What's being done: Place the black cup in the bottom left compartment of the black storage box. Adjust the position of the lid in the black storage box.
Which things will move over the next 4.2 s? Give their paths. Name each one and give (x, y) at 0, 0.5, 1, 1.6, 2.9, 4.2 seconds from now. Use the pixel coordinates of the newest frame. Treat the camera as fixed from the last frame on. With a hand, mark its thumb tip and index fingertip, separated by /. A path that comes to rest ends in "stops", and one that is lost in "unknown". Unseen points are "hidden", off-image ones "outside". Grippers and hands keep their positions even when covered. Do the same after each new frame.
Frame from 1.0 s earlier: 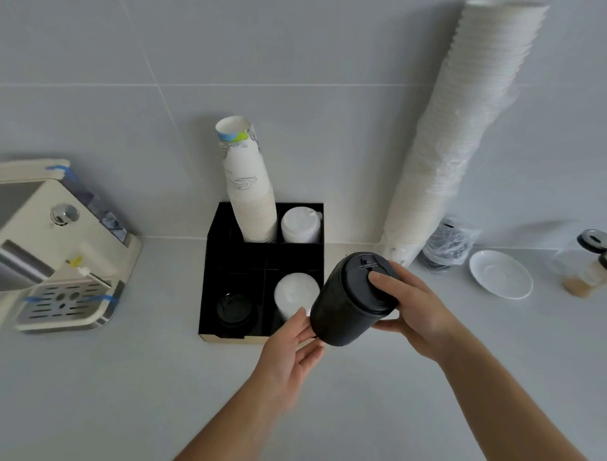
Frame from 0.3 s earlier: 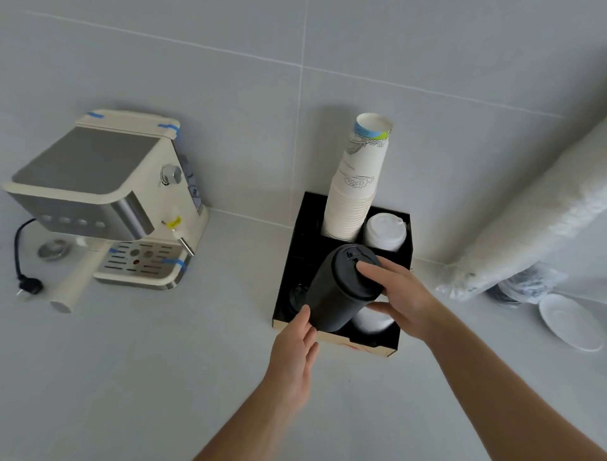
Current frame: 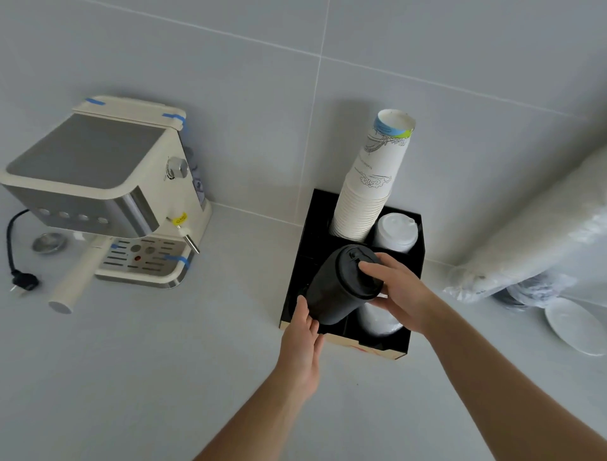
black lidded cup: (343, 283) (329, 279) (316, 281) (329, 275) stops
stack of white lids: (379, 319) (379, 319) (379, 319) (379, 319) (379, 319) (387, 302)
left hand: (304, 296)/(309, 302) (296, 287)/(300, 296) (290, 281)/(306, 283) (322, 263)/(324, 274) (332, 256)/(319, 252) (395, 316)/(378, 301)
right hand: (358, 266)/(352, 260) (339, 260)/(335, 256) (317, 264)/(318, 257) (339, 257)/(338, 260) (348, 268)/(346, 262) (390, 321)/(399, 308)

